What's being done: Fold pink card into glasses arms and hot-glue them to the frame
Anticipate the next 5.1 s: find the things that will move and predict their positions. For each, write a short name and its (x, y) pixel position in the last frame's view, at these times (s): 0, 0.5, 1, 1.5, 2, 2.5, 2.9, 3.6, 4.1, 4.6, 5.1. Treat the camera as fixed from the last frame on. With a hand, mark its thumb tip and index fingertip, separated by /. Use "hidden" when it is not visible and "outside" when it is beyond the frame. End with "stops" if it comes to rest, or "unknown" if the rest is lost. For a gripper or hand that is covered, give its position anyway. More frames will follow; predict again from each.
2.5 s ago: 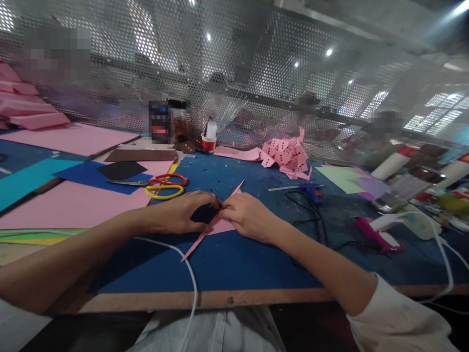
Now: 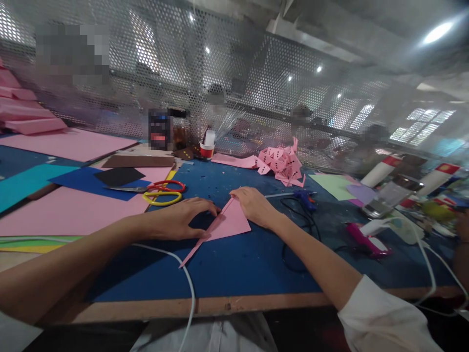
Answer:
triangular folded pink card: (229, 223) (229, 222) (230, 222) (230, 221) (230, 222) (230, 222) (230, 222) (230, 222) (231, 222) (226, 217) (225, 213)
left hand: (209, 234)/(218, 218) (209, 234)/(218, 217) (209, 235)/(218, 218) (209, 234)/(218, 217) (209, 236)/(218, 219) (203, 245)/(219, 217) (202, 245)/(217, 216) (202, 241)/(214, 221) (213, 232)/(214, 222) (211, 214)/(208, 216) (210, 204)/(204, 206)
right hand: (240, 199)/(229, 195) (241, 197)/(232, 193) (245, 197)/(234, 193) (247, 196)/(235, 191) (247, 197)/(235, 191) (247, 197)/(235, 192) (246, 198)/(235, 191) (241, 193)/(236, 193) (241, 194)/(236, 193) (246, 186)/(239, 181) (252, 179)/(246, 186)

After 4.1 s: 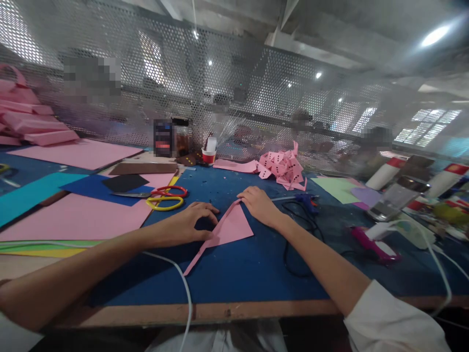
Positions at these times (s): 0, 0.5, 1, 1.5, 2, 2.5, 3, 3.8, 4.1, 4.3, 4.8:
triangular folded pink card: (232, 226) (227, 221) (226, 217) (225, 230) (225, 234) (220, 234) (220, 238) (228, 240) (225, 232) (226, 233) (231, 233)
left hand: (214, 236)/(215, 226) (212, 218)/(209, 220) (211, 207)/(205, 210) (211, 216)/(208, 217) (208, 218)/(206, 218) (212, 219)/(209, 220) (211, 224)/(211, 226) (221, 233)/(227, 237) (226, 265)/(238, 259) (227, 266)/(238, 255) (230, 267)/(237, 250)
right hand: (243, 198)/(237, 197) (247, 190)/(240, 185) (252, 183)/(247, 189) (253, 208)/(255, 215) (256, 206)/(258, 209) (227, 264)/(232, 245) (228, 249)/(232, 250) (231, 233)/(234, 234) (228, 233)/(234, 233) (232, 230)/(234, 230) (241, 222)/(240, 226)

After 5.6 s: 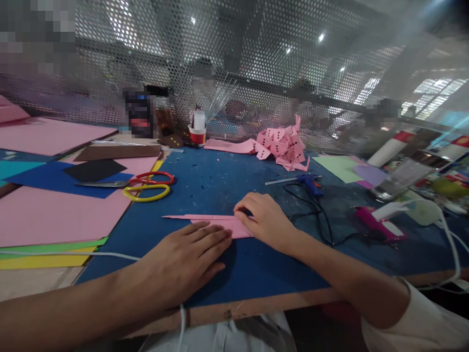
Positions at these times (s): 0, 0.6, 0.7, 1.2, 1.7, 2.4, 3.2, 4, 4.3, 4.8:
triangular folded pink card: (227, 224) (230, 223) (231, 224) (232, 224) (236, 227) (237, 224) (234, 228) stops
left hand: (226, 262)/(234, 242) (227, 260)/(233, 243) (227, 260)/(233, 243) (227, 258)/(234, 242) (224, 255)/(235, 241) (230, 252)/(235, 247) (216, 251)/(229, 245) (210, 250)/(228, 241) (208, 252)/(225, 243) (215, 257)/(227, 247)
right hand: (238, 212)/(237, 215) (235, 233)/(226, 213) (235, 235)/(225, 213) (236, 237)/(225, 213) (250, 239)/(226, 215) (243, 237)/(226, 218) (245, 238)/(226, 216) (245, 238)/(227, 216) (245, 238)/(227, 215) (229, 235)/(222, 211)

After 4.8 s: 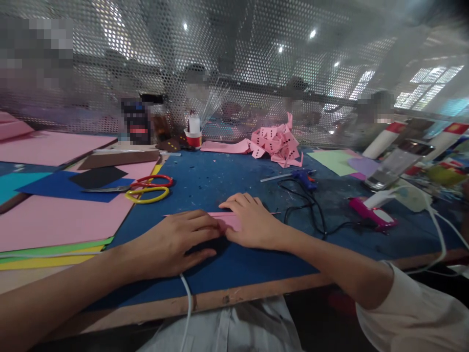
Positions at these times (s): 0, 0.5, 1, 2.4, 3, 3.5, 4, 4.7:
triangular folded pink card: (229, 221) (228, 223) (231, 224) (230, 224) (219, 225) (222, 222) (195, 189) (186, 158)
scissors with red and yellow handles: (133, 189) (133, 189) (133, 189) (133, 189) (130, 190) (145, 182) (211, 161) (241, 196)
left hand: (213, 250)/(224, 240) (212, 247)/(223, 239) (208, 245)/(224, 235) (204, 218)/(209, 218) (202, 217)/(210, 211) (201, 217)/(211, 214) (181, 188)/(189, 188) (160, 166)/(161, 168)
right hand: (226, 230)/(220, 208) (238, 232)/(221, 211) (251, 230)/(223, 215) (235, 200)/(233, 202) (131, 194)/(139, 184) (151, 196)/(154, 183) (206, 182)/(200, 181) (238, 209)/(245, 208)

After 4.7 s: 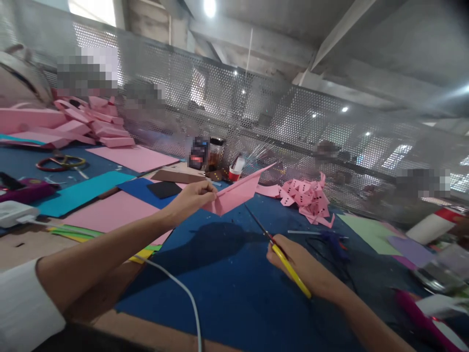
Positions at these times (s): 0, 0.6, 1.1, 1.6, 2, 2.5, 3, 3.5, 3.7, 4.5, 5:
triangular folded pink card: (236, 195) (242, 203) (244, 207) (244, 209) (243, 208) (243, 208) (242, 209) (244, 208) (255, 200) (269, 193) (269, 193)
scissors with red and yellow handles: (273, 242) (267, 245) (264, 245) (263, 245) (263, 246) (264, 246) (264, 246) (264, 243) (269, 240) (275, 236) (274, 236)
left hand: (217, 196)/(215, 197) (225, 206)/(228, 206) (228, 209)/(228, 210) (228, 210)/(226, 211) (228, 209)/(226, 210) (227, 209)/(225, 209) (228, 209)/(226, 210) (233, 207)/(231, 206) (243, 198)/(242, 196) (259, 187)/(261, 186) (258, 188)/(261, 186)
right hand: (268, 255)/(274, 257) (262, 257)/(272, 265) (259, 257)/(271, 266) (259, 258)/(271, 266) (260, 259)/(272, 267) (262, 258)/(273, 268) (261, 258)/(273, 267) (262, 258)/(268, 267) (262, 251)/(267, 264) (265, 242)/(269, 254) (265, 245)/(269, 255)

